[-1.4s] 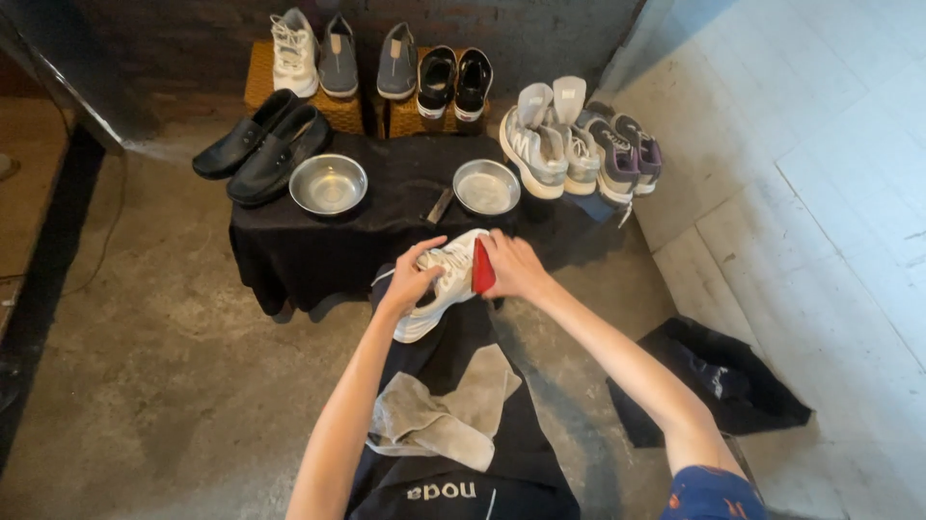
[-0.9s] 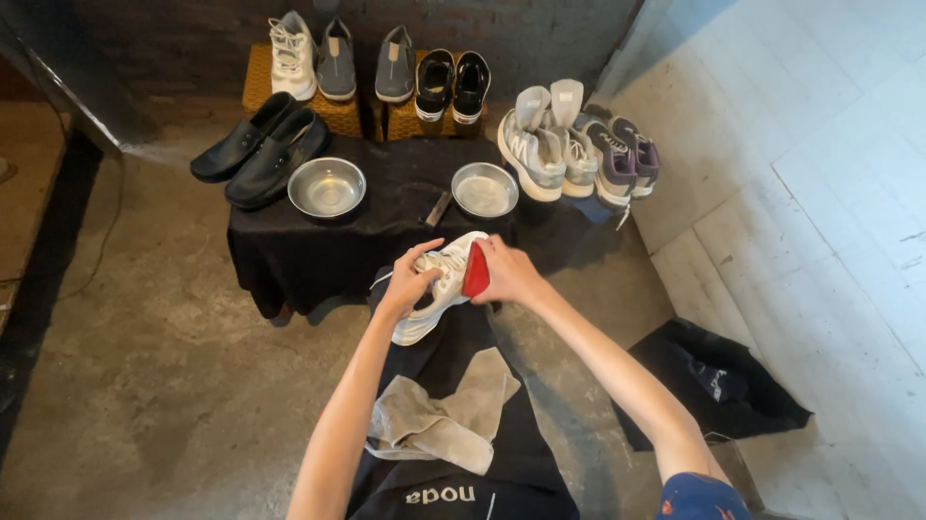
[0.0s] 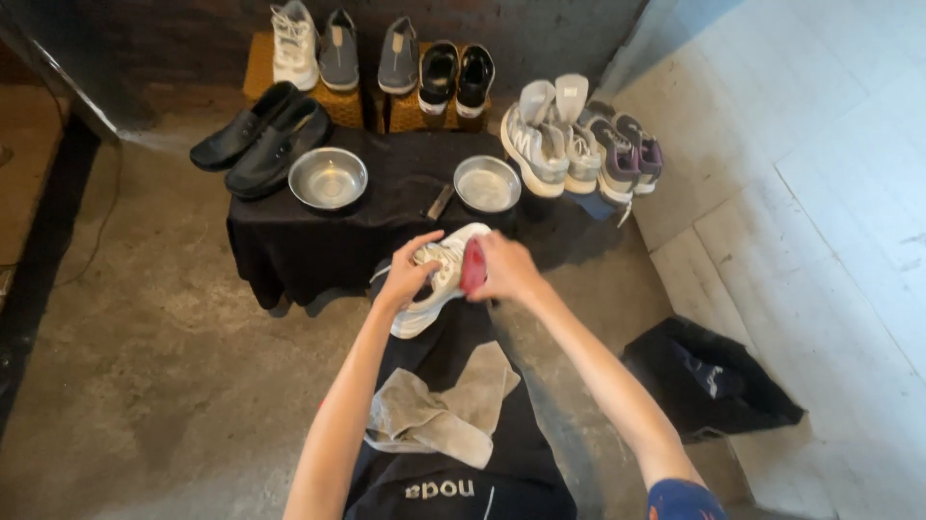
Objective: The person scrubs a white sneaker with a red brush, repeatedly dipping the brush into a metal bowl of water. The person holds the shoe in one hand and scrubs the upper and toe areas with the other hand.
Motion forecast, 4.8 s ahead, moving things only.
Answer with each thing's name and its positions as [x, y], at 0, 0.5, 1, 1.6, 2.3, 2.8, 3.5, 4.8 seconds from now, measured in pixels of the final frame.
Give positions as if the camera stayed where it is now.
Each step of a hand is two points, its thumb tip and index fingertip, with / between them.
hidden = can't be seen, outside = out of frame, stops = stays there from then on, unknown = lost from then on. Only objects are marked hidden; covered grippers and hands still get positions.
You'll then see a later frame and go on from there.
white sneaker: [441, 279] [441, 278] [437, 280] [436, 277] [432, 273] [429, 273] [426, 271] [425, 267]
red scrub brush: [473, 266] [480, 256] [473, 258] [444, 288] [442, 282] [450, 267] [459, 258] [437, 290]
left hand: [440, 268]/[440, 232] [440, 268]/[440, 235] [436, 263]/[435, 232] [434, 258]/[433, 227] [426, 256]/[420, 223] [425, 255]/[418, 222] [420, 255]/[415, 223] [413, 253]/[406, 223]
right hand: [473, 301]/[474, 239] [473, 292]/[486, 226] [461, 291]/[482, 228] [426, 328]/[447, 254] [425, 321]/[450, 250] [428, 299]/[460, 242] [439, 289]/[470, 230] [413, 313]/[458, 262]

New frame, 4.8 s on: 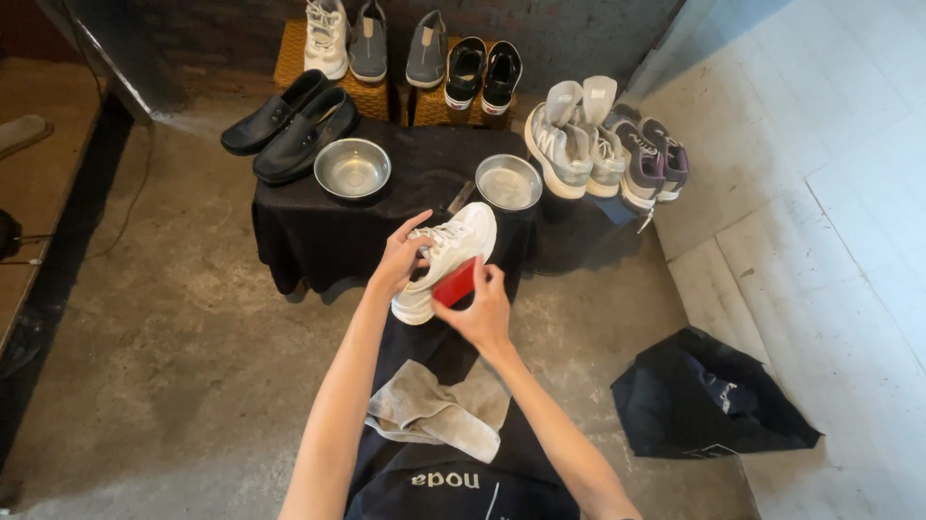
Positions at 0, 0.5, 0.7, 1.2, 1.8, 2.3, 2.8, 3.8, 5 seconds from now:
red scrub brush: [456, 283] [445, 273] [444, 273] [443, 268] [430, 294] [456, 275] [422, 299] [464, 261] [486, 256]
left hand: [433, 246]/[428, 215] [434, 247]/[429, 216] [435, 249]/[430, 216] [437, 248]/[431, 215] [441, 245]/[436, 213] [437, 244]/[430, 214] [438, 244]/[430, 213] [444, 252]/[439, 220] [451, 259]/[449, 223]
right hand: [430, 305]/[478, 257] [429, 303]/[458, 240] [421, 301]/[455, 240] [422, 297]/[451, 234] [414, 328]/[434, 255] [429, 294]/[479, 253] [399, 325]/[431, 265] [445, 292]/[471, 233] [473, 293]/[486, 226]

